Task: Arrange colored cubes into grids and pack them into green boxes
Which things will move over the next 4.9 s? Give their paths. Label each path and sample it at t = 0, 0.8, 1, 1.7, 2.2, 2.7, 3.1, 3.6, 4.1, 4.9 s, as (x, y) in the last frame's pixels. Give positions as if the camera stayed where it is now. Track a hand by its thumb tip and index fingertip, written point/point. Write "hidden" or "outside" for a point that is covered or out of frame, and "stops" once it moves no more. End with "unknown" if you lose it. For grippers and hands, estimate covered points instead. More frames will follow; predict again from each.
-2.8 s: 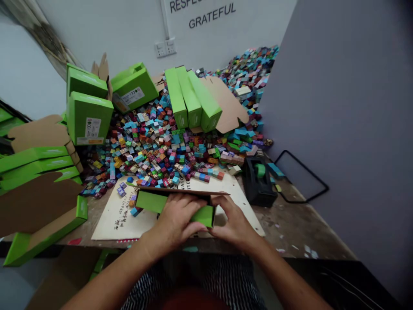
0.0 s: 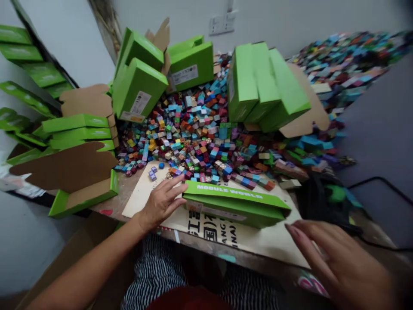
green Module World box: (234, 204) (226, 207) (228, 202) (224, 204) (221, 205) (221, 205) (221, 205) (221, 205) (227, 203) (224, 201)
strip of clear tape: hidden hidden hidden hidden hidden hidden (339, 225) (358, 262) (230, 208) (228, 204)
left hand: (181, 201)/(187, 188) (196, 204)/(203, 186) (211, 210)/(223, 188) (214, 205)/(228, 191) (322, 264)/(329, 245) (322, 226)/(324, 223) (319, 225)/(321, 222) (322, 264)/(343, 247) (224, 210)/(230, 203) (217, 209)/(229, 202)
right hand: (286, 234)/(280, 231) (270, 222)/(265, 197) (249, 219)/(244, 190) (257, 223)/(250, 204) (361, 216)/(342, 220) (352, 214)/(338, 218) (371, 236)/(358, 236) (361, 257)/(345, 253) (238, 217)/(236, 202) (230, 211)/(236, 195)

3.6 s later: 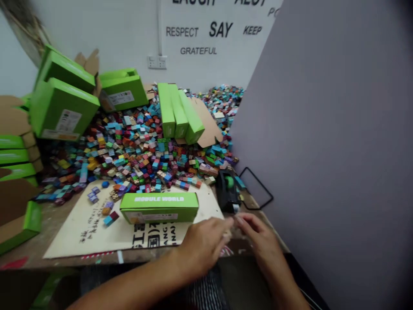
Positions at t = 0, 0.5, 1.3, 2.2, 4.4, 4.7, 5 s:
green Module World box: (159, 207) (161, 204) (158, 202) (159, 202) outside hidden hidden
strip of clear tape: (234, 220) (161, 206) (161, 204) hidden hidden hidden hidden
left hand: (219, 229)/(225, 213) (157, 209)/(162, 203) (152, 211)/(161, 202) (165, 205)/(166, 192) outside (69, 262)/(83, 241) (125, 205)/(119, 187)
right hand: (234, 216)/(233, 217) (165, 212)/(167, 201) (160, 209)/(169, 195) (173, 220)/(182, 197) (136, 266)/(133, 257) (168, 214)/(169, 205) (174, 180)/(178, 171)

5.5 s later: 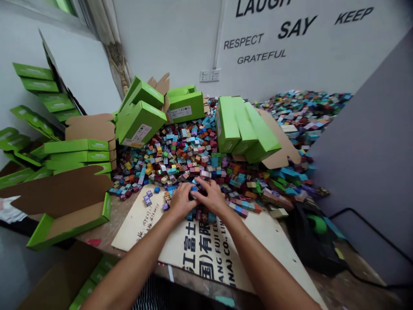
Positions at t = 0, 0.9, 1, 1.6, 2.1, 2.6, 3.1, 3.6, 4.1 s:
cluster of pastel colored cubes: (196, 195) (194, 233) (195, 232) (203, 223) (201, 220) (215, 244) (215, 236) (208, 237) (205, 242)
left hand: (194, 198)/(193, 187) (195, 237)/(188, 212) (192, 238)/(188, 213) (202, 226)/(202, 213) (204, 239)/(200, 205) (217, 271)/(213, 227) (218, 249)/(217, 226) (199, 226)/(197, 215) (199, 230)/(199, 220)
right hand: (196, 191)/(199, 179) (186, 221)/(177, 207) (192, 218)/(183, 207) (206, 238)/(204, 218) (202, 229)/(204, 211) (220, 246)/(219, 226) (219, 249)/(217, 228) (228, 229)/(221, 216) (221, 254)/(217, 236)

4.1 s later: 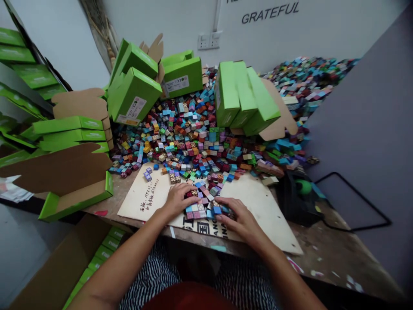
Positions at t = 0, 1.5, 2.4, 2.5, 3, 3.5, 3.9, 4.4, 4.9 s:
cluster of pastel colored cubes: (203, 206) (210, 207) (212, 206) (211, 206) (212, 204) (212, 206) (209, 205) stops
brown patterned cube strip: hidden hidden hidden hidden hidden (232, 193) (217, 223) (226, 212) (228, 218)
left hand: (198, 197)/(198, 189) (207, 221)/(203, 188) (223, 226)/(226, 212) (223, 225)/(225, 212) (224, 223)/(224, 210) (210, 217)/(213, 207) (205, 215)/(207, 205) (217, 223)/(215, 206) (200, 202)/(199, 193)
right hand: (218, 214)/(215, 201) (219, 207)/(215, 197) (233, 208)/(229, 207) (233, 208)/(230, 206) (229, 205)/(229, 202) (232, 194)/(228, 191) (220, 221)/(214, 217) (220, 222)/(216, 197) (206, 185)/(201, 179)

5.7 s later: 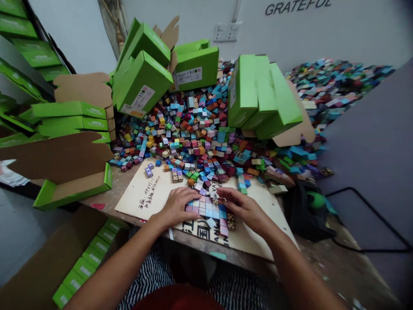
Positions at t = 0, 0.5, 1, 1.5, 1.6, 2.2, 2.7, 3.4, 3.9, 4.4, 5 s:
cluster of pastel colored cubes: (208, 208) (205, 206) (207, 208) (202, 205) (199, 205) (207, 206) (208, 206) (217, 211) (211, 208) stops
left hand: (201, 218)/(201, 197) (235, 243)/(235, 219) (235, 248)/(234, 216) (240, 251)/(238, 213) (239, 248)/(235, 212) (236, 244)/(229, 212) (236, 243)/(230, 211) (214, 204)/(212, 193) (199, 186)/(199, 180) (195, 180)/(196, 175) (198, 188)/(203, 185)
right hand: (226, 199)/(219, 189) (222, 191)/(220, 192) (238, 203)/(230, 195) (220, 192)/(213, 188) (203, 189)/(197, 187) (228, 199)/(219, 192) (221, 192)/(210, 192) (233, 200)/(223, 195) (224, 183)/(219, 178) (214, 186)/(210, 182) (225, 173)/(225, 165)

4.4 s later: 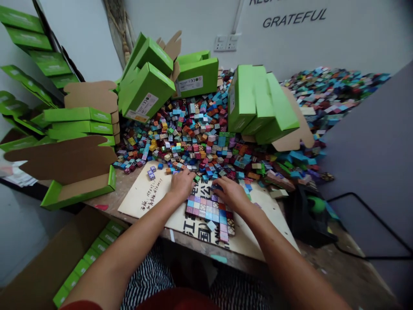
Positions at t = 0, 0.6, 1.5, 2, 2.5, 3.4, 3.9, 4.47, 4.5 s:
left hand: (196, 183)/(197, 178) (198, 191)/(203, 188) (195, 193)/(203, 193) (183, 188)/(189, 184) (178, 191)/(181, 184) (202, 242)/(204, 226) (208, 232)/(213, 228) (212, 229)/(214, 224) (212, 229)/(214, 225)
right hand: (214, 189)/(210, 185) (225, 177)/(225, 169) (210, 199)/(198, 197) (213, 189)/(209, 184) (193, 192)/(184, 185) (220, 231)/(214, 220) (234, 241)/(229, 228) (254, 225)/(250, 213) (255, 222)/(251, 210)

